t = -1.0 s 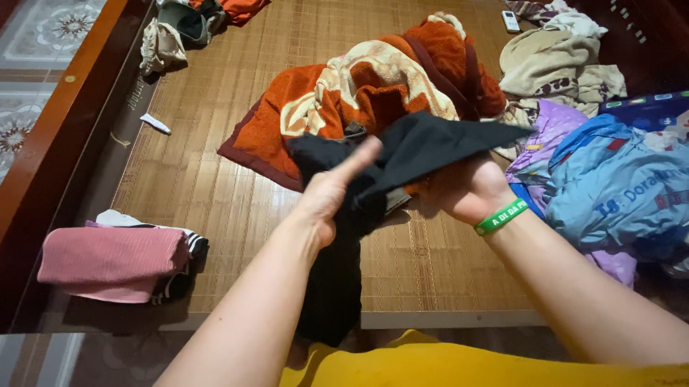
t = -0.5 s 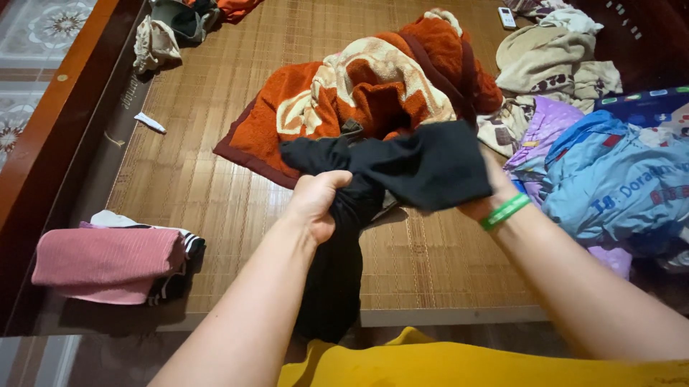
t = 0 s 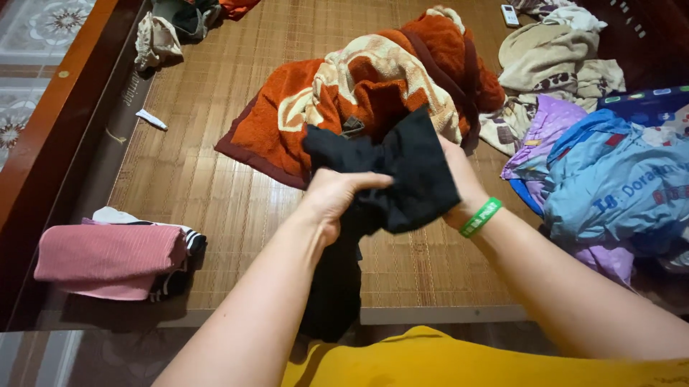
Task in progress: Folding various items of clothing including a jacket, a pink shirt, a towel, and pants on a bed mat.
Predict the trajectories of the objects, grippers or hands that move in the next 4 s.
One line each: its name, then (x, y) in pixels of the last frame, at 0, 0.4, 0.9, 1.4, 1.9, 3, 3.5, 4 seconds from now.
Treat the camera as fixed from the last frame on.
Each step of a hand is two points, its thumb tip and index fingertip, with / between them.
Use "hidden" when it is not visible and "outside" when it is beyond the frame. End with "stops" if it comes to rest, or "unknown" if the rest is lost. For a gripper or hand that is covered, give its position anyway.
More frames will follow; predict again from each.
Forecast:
black garment: (366, 204) (362, 220) (354, 235) (362, 218) (366, 213) (346, 227) (372, 211) (346, 209)
left hand: (388, 179)/(382, 179) (375, 175)/(380, 186) (383, 205)/(388, 184) (368, 171)/(359, 148) (347, 145)/(355, 116) (373, 170)/(373, 149) (330, 186)/(323, 177) (323, 122)/(336, 106)
right hand: (416, 143)/(405, 133) (439, 137)/(407, 118) (399, 221)/(389, 207) (399, 173)/(394, 160) (390, 157)/(370, 158) (379, 212)/(386, 139) (483, 100)/(456, 114) (450, 187)/(459, 146)

